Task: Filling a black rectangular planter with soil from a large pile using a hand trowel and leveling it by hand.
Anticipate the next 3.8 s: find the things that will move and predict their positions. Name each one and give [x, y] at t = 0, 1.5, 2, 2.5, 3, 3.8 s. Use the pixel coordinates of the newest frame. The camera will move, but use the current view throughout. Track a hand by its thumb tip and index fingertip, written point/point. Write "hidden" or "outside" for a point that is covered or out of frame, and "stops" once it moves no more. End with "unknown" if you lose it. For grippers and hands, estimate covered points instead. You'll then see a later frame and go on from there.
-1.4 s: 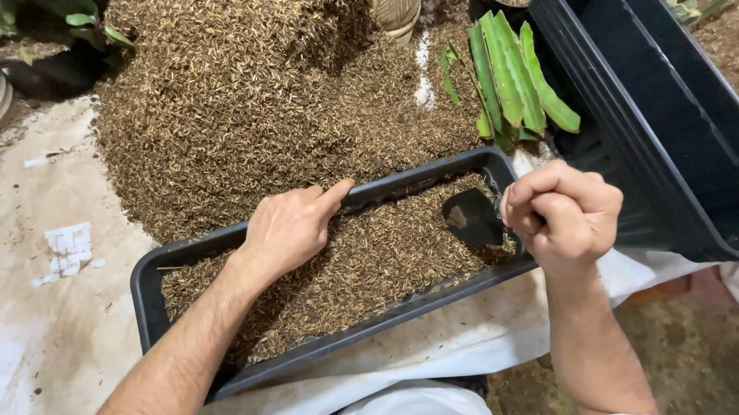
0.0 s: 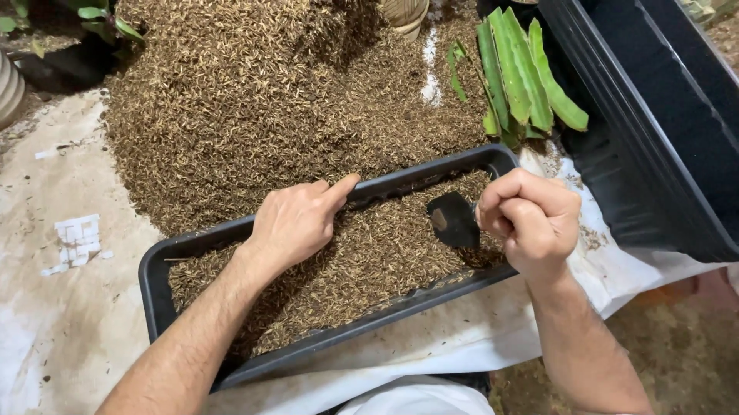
black hand trowel: [464, 219] [431, 223] [434, 226] [405, 231] [408, 235] [376, 241]
right hand: [499, 198]/[484, 214] [475, 203]/[452, 211] [476, 200]/[455, 209] [439, 213]/[422, 231] [453, 213]/[434, 225] [399, 222]/[383, 239]

